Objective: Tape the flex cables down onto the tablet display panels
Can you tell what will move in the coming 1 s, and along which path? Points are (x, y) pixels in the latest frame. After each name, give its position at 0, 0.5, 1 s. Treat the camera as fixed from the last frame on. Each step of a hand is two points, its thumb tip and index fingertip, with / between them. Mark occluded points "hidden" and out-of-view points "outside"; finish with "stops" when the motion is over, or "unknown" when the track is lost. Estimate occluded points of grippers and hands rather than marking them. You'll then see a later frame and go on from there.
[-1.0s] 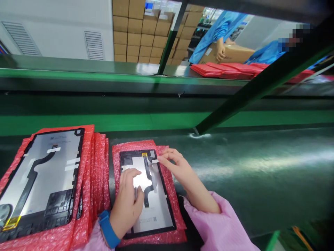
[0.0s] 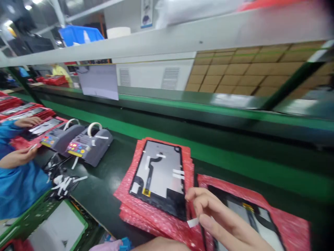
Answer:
short white tape strip: (193, 222) (95, 140) (104, 140)
right hand: (199, 214)/(199, 225) (93, 138)/(98, 143) (101, 142)/(104, 148)

